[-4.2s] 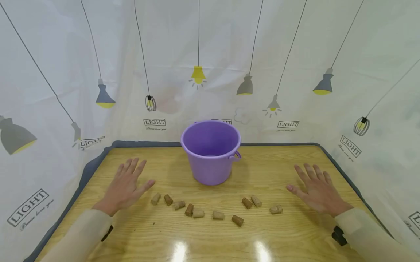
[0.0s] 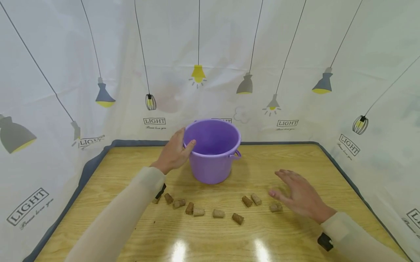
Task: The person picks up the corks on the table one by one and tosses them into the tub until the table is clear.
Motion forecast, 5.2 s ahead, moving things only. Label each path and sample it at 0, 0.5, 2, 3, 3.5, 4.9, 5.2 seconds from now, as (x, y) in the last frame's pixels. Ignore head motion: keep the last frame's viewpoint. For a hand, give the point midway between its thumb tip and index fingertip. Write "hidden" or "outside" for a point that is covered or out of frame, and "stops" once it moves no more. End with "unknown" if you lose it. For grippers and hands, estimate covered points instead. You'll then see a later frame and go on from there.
light tan cork: (276, 207) (276, 207) (275, 207) (274, 202) (273, 194) (265, 175) (264, 171)
right hand: (271, 179) (270, 183) (271, 204) (270, 200) (269, 193) (263, 175) (262, 171)

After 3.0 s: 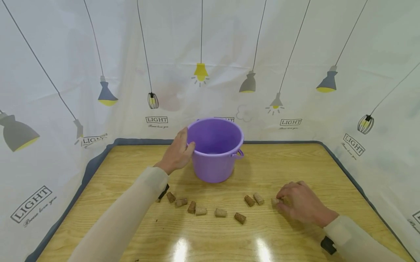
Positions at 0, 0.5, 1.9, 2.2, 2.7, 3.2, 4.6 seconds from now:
light tan cork: (277, 202) (276, 194) (268, 175) (267, 170) (266, 162) (262, 156) (249, 142)
right hand: (273, 200) (272, 193) (266, 175) (265, 170) (264, 163) (260, 157) (248, 144)

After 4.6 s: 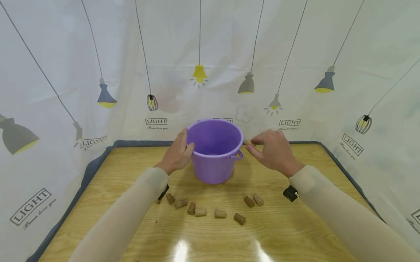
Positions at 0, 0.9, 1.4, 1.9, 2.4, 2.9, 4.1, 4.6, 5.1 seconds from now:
light tan cork: (248, 143) (243, 137) (238, 136) (235, 135) (229, 137) hidden hidden hidden hidden
right hand: (246, 145) (240, 140) (236, 138) (233, 138) (228, 140) (230, 139) (240, 140) (243, 144) (246, 148)

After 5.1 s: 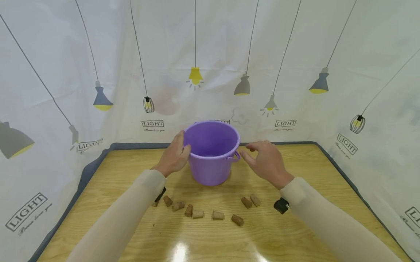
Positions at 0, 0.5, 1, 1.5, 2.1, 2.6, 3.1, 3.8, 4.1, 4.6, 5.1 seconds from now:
light tan cork: (255, 200) (255, 200) (255, 200) (255, 200) (255, 200) (255, 200) (255, 200) (254, 199) (254, 199) (253, 195) (250, 187)
right hand: (242, 149) (244, 155) (247, 160) (249, 164) (250, 172) (251, 181) (253, 189) (256, 197) (257, 197) (255, 195) (250, 186)

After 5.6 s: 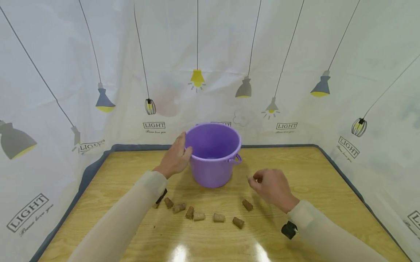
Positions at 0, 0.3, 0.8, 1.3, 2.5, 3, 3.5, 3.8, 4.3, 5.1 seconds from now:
light tan cork: (250, 179) (250, 173) (249, 164) (248, 157) (237, 142) (233, 139) (229, 139) (227, 141) hidden hidden
right hand: (249, 178) (248, 173) (248, 163) (246, 155) (236, 143) (233, 142) (230, 142) (229, 145) (226, 142) (232, 144)

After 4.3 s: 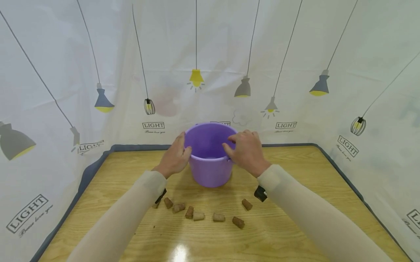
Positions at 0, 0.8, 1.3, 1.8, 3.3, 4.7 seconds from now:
right hand: (225, 142) (231, 144) (234, 146) (236, 148) (243, 162) (247, 175)

